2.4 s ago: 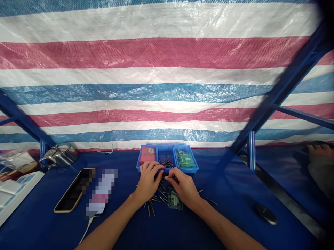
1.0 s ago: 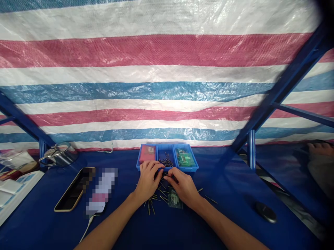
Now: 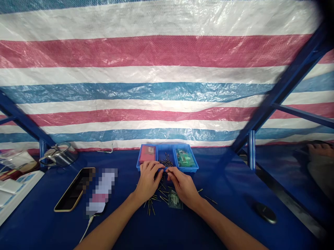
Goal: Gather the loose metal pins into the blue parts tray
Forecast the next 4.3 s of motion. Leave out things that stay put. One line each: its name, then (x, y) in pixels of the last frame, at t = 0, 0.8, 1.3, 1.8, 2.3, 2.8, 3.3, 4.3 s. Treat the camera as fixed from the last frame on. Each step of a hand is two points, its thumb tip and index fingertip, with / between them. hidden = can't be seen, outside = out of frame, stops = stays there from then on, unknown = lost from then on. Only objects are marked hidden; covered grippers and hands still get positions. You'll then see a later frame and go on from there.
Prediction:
right hand: (170, 173)/(166, 172) (168, 175)/(166, 176) (168, 175)/(167, 177) (168, 175)/(167, 176) (168, 175)/(167, 177) (166, 178)/(166, 181) (167, 177)/(165, 179) (165, 178)/(170, 181)

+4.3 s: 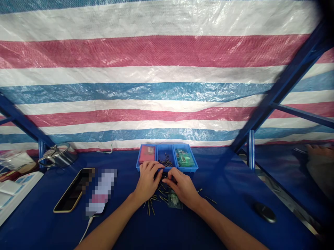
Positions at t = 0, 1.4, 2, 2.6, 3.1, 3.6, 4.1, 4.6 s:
right hand: (164, 178)/(169, 181) (165, 178)/(170, 181) (165, 178)/(170, 181) (165, 178)/(171, 181) (163, 180)/(171, 184) (165, 177)/(171, 183) (169, 173)/(165, 176) (169, 171)/(164, 170)

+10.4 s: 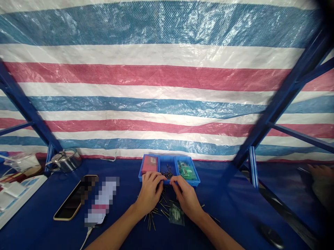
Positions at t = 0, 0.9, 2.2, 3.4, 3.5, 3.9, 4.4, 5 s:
right hand: (173, 182)/(169, 183) (172, 183)/(168, 178) (167, 193)/(167, 193) (170, 194)/(169, 195) (170, 194)/(169, 195) (170, 194)/(169, 195) (167, 194)/(164, 193) (171, 185)/(168, 191)

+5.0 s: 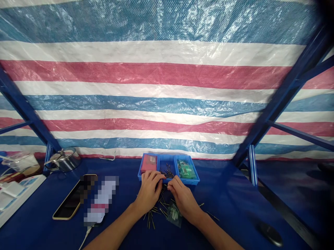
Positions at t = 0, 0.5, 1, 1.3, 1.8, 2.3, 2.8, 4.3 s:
thin metal pin: (166, 185) (167, 189) (168, 182) (169, 179) (170, 177) hidden hidden hidden
right hand: (170, 184)/(168, 190) (169, 187)/(170, 191) (171, 183)/(167, 187) (173, 181)/(168, 184) (174, 180)/(168, 178) (169, 186)/(171, 188) (170, 185)/(171, 188) (170, 186)/(172, 191)

